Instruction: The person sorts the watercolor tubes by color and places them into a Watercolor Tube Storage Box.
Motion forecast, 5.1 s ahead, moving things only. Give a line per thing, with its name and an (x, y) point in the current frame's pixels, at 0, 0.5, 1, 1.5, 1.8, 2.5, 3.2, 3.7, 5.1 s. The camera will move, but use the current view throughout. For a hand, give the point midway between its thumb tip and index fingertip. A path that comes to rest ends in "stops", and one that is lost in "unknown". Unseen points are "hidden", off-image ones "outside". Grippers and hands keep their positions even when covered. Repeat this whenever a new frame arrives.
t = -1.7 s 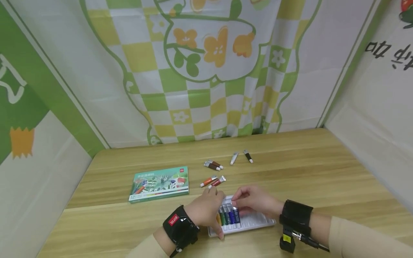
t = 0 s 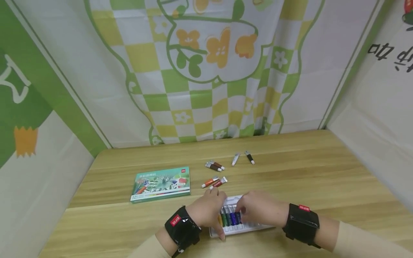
black paint tube: (250, 158) (250, 158) (250, 158) (250, 159) (250, 158) (249, 164) (247, 196) (244, 212) (242, 215)
right hand: (232, 215) (234, 200) (244, 159) (239, 151) (240, 153) (240, 158) (240, 186) (235, 201) (237, 216)

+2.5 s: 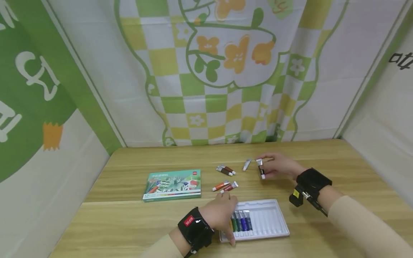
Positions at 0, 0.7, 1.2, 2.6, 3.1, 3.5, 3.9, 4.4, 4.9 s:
black paint tube: (261, 169) (260, 202) (256, 218) (253, 221) stops
right hand: (252, 163) (252, 191) (246, 206) (248, 221) (247, 221) (248, 209) (251, 190) (246, 166) (240, 160)

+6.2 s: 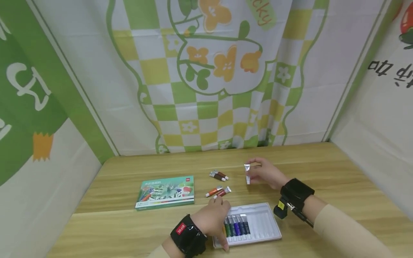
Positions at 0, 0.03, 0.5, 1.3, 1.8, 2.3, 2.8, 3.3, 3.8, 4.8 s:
white paint tube: (247, 174) (248, 175) (252, 194) (252, 222) stops
right hand: (240, 168) (240, 169) (244, 184) (241, 214) (243, 222) (244, 226) (243, 222) (239, 200) (223, 177) (212, 173)

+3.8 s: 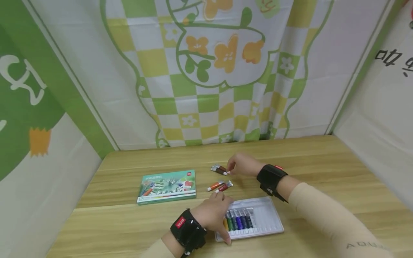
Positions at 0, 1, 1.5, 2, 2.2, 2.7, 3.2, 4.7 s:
reddish-brown paint tube: (223, 169) (219, 169) (223, 172) (231, 178) (237, 184) (256, 200) (257, 213) (257, 218)
right hand: (224, 172) (213, 168) (215, 168) (221, 174) (227, 179) (245, 194) (247, 205) (248, 217)

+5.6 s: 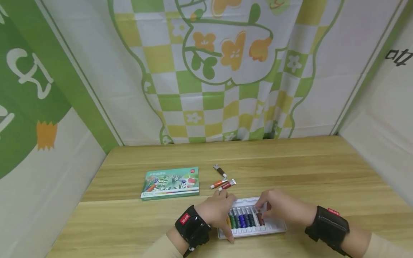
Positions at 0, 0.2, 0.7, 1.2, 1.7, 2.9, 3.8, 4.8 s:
dark brown paint tube: (220, 171) (220, 171) (220, 171) (220, 171) (220, 173) (231, 174) (267, 213) (266, 215)
right hand: (251, 211) (249, 202) (227, 179) (213, 170) (210, 169) (222, 168) (254, 201) (258, 210)

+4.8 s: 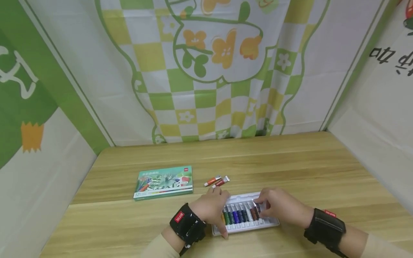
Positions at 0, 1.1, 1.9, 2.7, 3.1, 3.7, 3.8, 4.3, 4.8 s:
red paint tube: (221, 182) (221, 182) (221, 182) (221, 182) (219, 183) (221, 183) (221, 183) (229, 177) (249, 172)

